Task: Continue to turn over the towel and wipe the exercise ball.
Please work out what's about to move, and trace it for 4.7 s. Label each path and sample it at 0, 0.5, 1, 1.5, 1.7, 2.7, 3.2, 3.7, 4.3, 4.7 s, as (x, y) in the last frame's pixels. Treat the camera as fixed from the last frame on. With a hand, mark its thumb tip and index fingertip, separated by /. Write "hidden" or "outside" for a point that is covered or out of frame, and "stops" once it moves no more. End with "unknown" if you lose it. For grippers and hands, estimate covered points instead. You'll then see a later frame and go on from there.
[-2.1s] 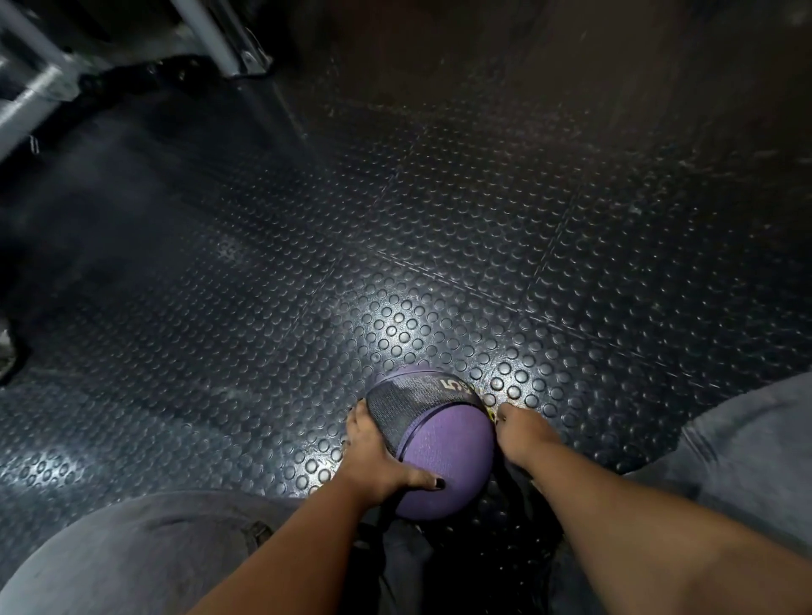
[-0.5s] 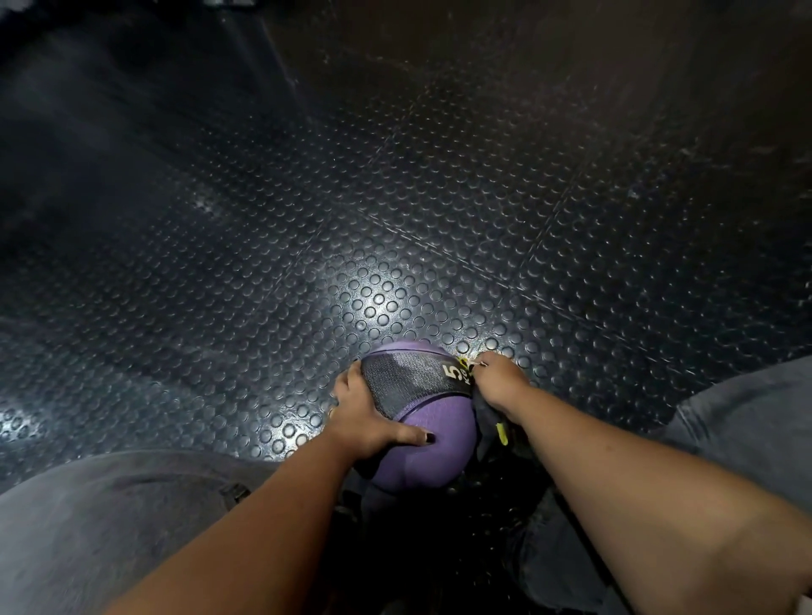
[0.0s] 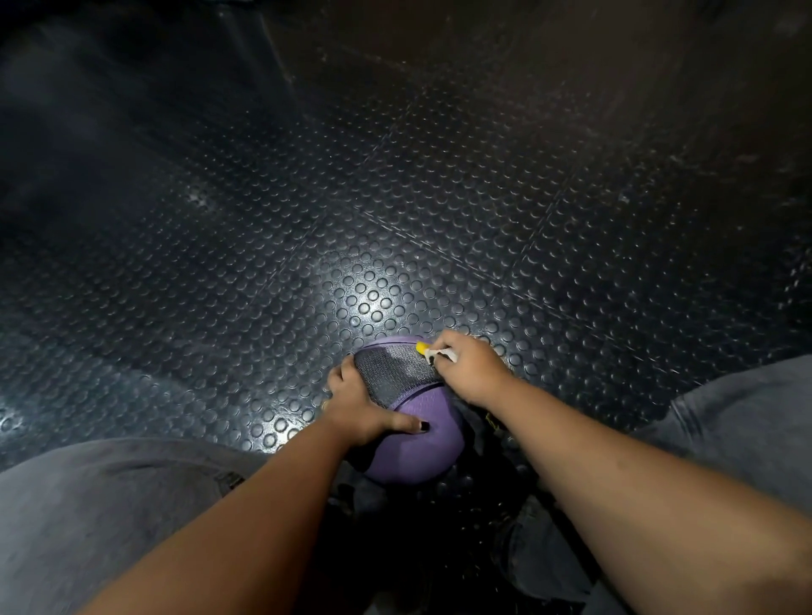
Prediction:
purple and black medicine ball: (406, 410) (409, 409) (409, 411) (415, 412) (413, 410) (414, 412) (411, 417) (417, 415) stops
dark towel with yellow trim: (457, 387) (484, 413) (464, 390) (490, 411) (477, 409) (477, 416) (476, 403) (481, 407) (494, 406) (458, 385)
left hand: (429, 429)/(349, 354) (433, 431)/(358, 350) (438, 437)/(362, 350) (449, 435)/(369, 347) (448, 424)/(362, 351) (455, 424)/(364, 352) (456, 446)/(377, 351) (464, 438)/(384, 345) (467, 459)/(397, 353) (472, 448)/(396, 348)
right hand: (434, 356)/(429, 352) (474, 369)/(467, 364) (449, 350)/(444, 347) (478, 369)/(479, 364) (458, 360)/(458, 357) (453, 366)/(454, 366) (460, 367)/(458, 364) (455, 367)/(455, 365) (479, 361)/(475, 351) (445, 369)/(441, 361)

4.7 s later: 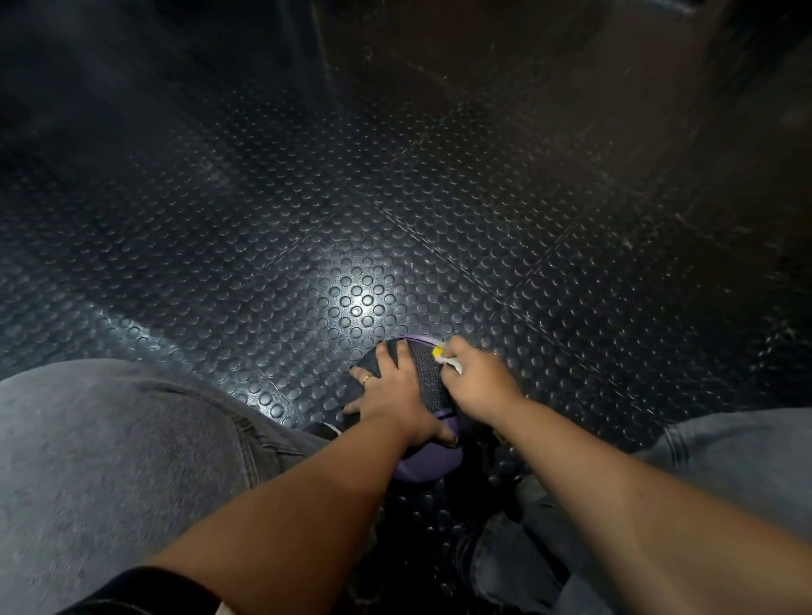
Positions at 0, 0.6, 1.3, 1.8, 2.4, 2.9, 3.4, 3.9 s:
purple and black medicine ball: (412, 407) (408, 408) (390, 398) (392, 394) (388, 388) (369, 379) (376, 368) (368, 368)
dark towel with yellow trim: (454, 384) (501, 422) (428, 378) (437, 353) (443, 399) (408, 373) (442, 366) (400, 369)
left hand: (459, 445)/(401, 339) (419, 458)/(398, 337) (428, 410)/(363, 329) (422, 417)/(381, 322) (410, 391)/(382, 315) (388, 407)/(354, 305) (386, 410)/(373, 304) (373, 386)/(356, 296)
right hand: (445, 366)/(442, 359) (500, 376)/(507, 375) (425, 368)/(418, 358) (434, 324)/(429, 322) (435, 394)/(437, 388) (399, 359)/(396, 345) (426, 328)/(420, 326) (394, 357)/(393, 355)

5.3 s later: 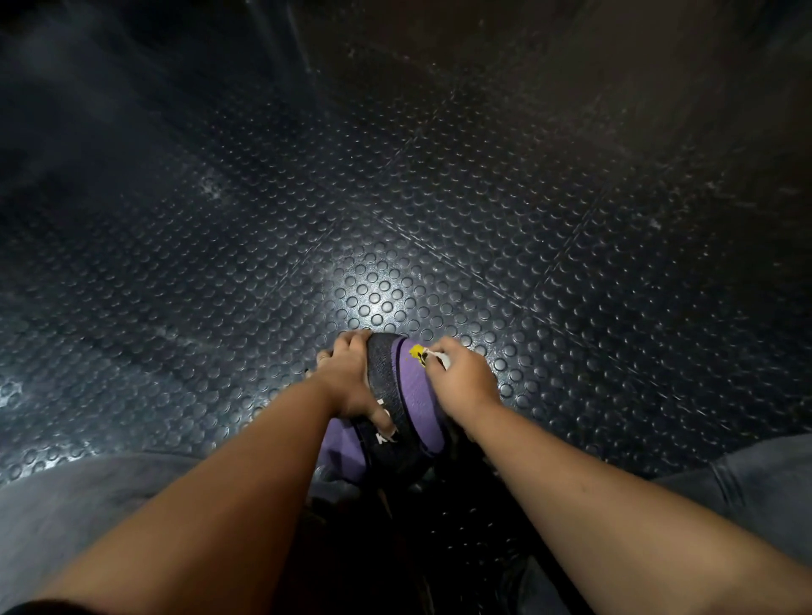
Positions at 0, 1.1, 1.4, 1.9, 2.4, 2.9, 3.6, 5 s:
purple and black medicine ball: (381, 406) (376, 403) (373, 403) (383, 406) (371, 397) (359, 386) (377, 381) (441, 360)
dark towel with yellow trim: (431, 374) (455, 422) (435, 402) (513, 419) (417, 379) (448, 414) (451, 395) (455, 348)
left hand: (391, 435)/(366, 331) (377, 421)/(361, 327) (384, 414)/(355, 326) (398, 400)/(327, 357) (385, 366)/(326, 374) (352, 356)/(332, 380) (335, 323)/(352, 365) (480, 411)/(392, 333)
right hand: (430, 356)/(431, 355) (450, 371)/(443, 367) (424, 364)/(424, 365) (527, 359)/(521, 366) (423, 361)/(419, 354) (442, 376)/(445, 386) (454, 372)/(444, 379) (460, 364)/(455, 341)

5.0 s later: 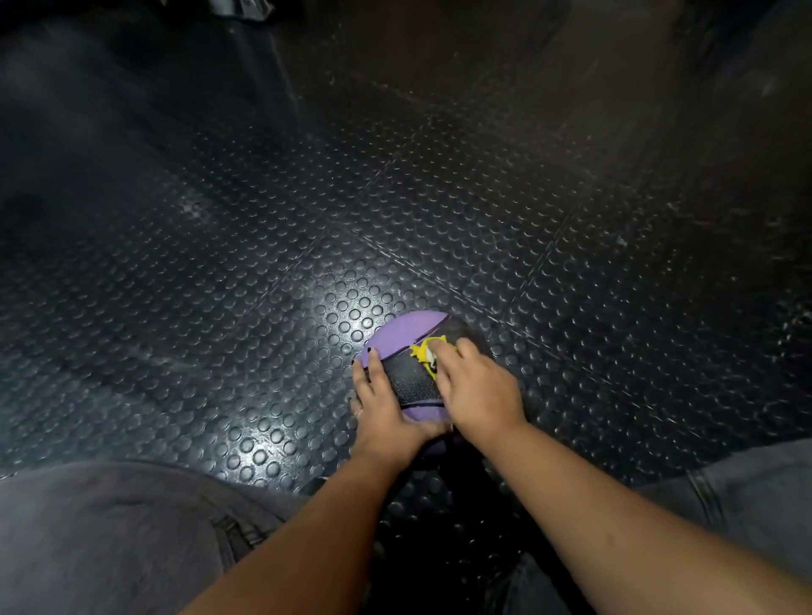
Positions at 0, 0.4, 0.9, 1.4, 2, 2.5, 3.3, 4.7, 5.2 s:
purple and black medicine ball: (419, 373) (421, 381) (429, 374) (432, 372) (455, 370) (464, 364) (431, 369) stops
dark towel with yellow trim: (431, 360) (471, 346) (437, 354) (458, 340) (497, 341) (481, 343) (437, 348) (464, 360) (475, 375)
left hand: (457, 423)/(370, 347) (460, 427)/(372, 345) (442, 391)/(387, 334) (476, 402)/(390, 330) (478, 416)/(415, 322) (495, 403)/(427, 314) (458, 404)/(392, 320) (466, 406)/(392, 323) (443, 417)/(376, 333)
right hand: (437, 376)/(431, 354) (482, 333)/(477, 323) (437, 355)/(435, 342) (466, 331)/(464, 327) (499, 339)/(499, 322) (491, 338)/(485, 324) (438, 353)/(430, 336) (475, 381)/(459, 356) (483, 387)/(473, 357)

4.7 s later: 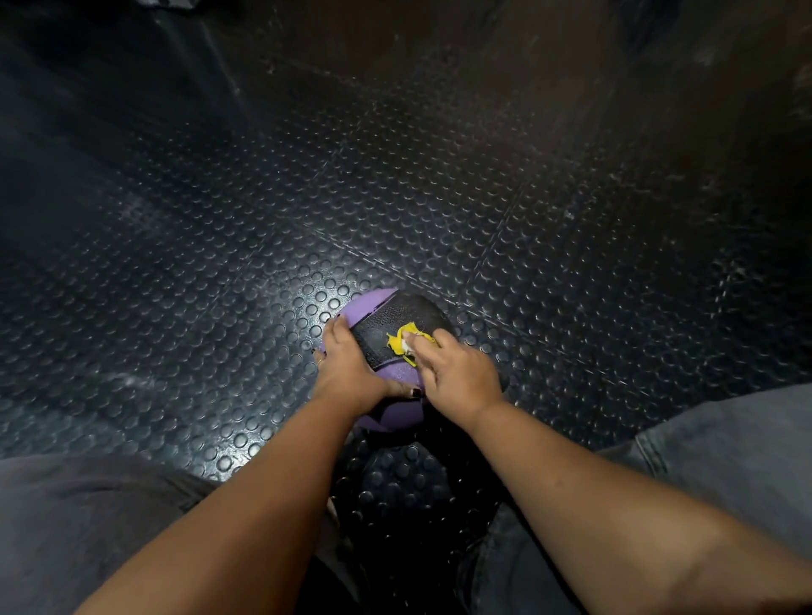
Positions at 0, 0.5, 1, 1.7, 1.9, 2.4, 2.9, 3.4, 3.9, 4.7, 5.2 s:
purple and black medicine ball: (387, 359) (383, 361) (362, 374) (352, 380) (353, 374) stops
dark towel with yellow trim: (412, 345) (426, 358) (467, 388) (461, 430) (429, 413) (375, 372) (427, 411) (407, 388) (431, 400) (378, 360) (394, 341)
left hand: (418, 390)/(341, 314) (395, 403)/(326, 326) (381, 394)/(321, 348) (353, 374)/(306, 359) (363, 348)/(299, 357) (354, 342)/(286, 367) (358, 351)/(290, 376) (370, 342)/(288, 369) (369, 352)/(291, 367) (386, 397)/(287, 354) (386, 395)/(289, 347)
right hand: (424, 365)/(408, 341) (434, 369)/(423, 341) (467, 349)/(466, 341) (461, 387)/(456, 385) (432, 363)/(433, 360) (374, 379)/(382, 373) (434, 367)/(432, 356) (408, 367)/(412, 361) (435, 364)/(434, 359) (377, 363)/(381, 357) (405, 335)/(410, 339)

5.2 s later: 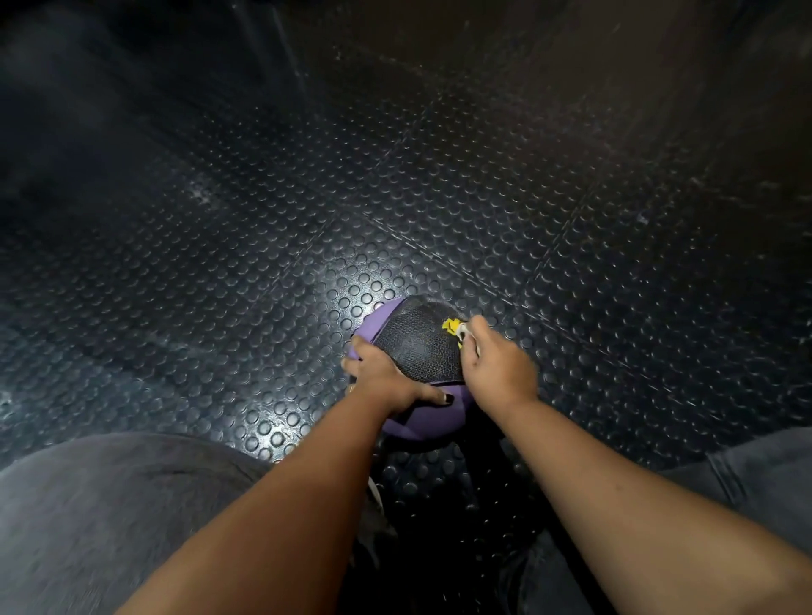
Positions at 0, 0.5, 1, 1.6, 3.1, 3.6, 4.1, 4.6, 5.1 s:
purple and black medicine ball: (415, 366) (423, 367) (425, 370) (421, 381) (421, 383) (409, 380) (396, 385) stops
dark towel with yellow trim: (459, 339) (446, 336) (455, 321) (438, 377) (540, 366) (496, 388) (411, 382) (459, 365) (415, 373)
left hand: (448, 392)/(353, 334) (449, 397)/(362, 327) (458, 411)/(363, 332) (471, 436)/(379, 348) (431, 440)/(357, 336) (434, 436)/(384, 327) (412, 422)/(351, 330) (434, 447)/(362, 337) (419, 422)/(359, 336)
right hand: (471, 334)/(475, 338) (450, 338)/(452, 330) (457, 294)/(458, 298) (426, 345)/(432, 340) (549, 312)/(544, 319) (493, 332)/(489, 339) (408, 392)/(412, 384) (468, 349)/(469, 350) (414, 381)/(417, 373)

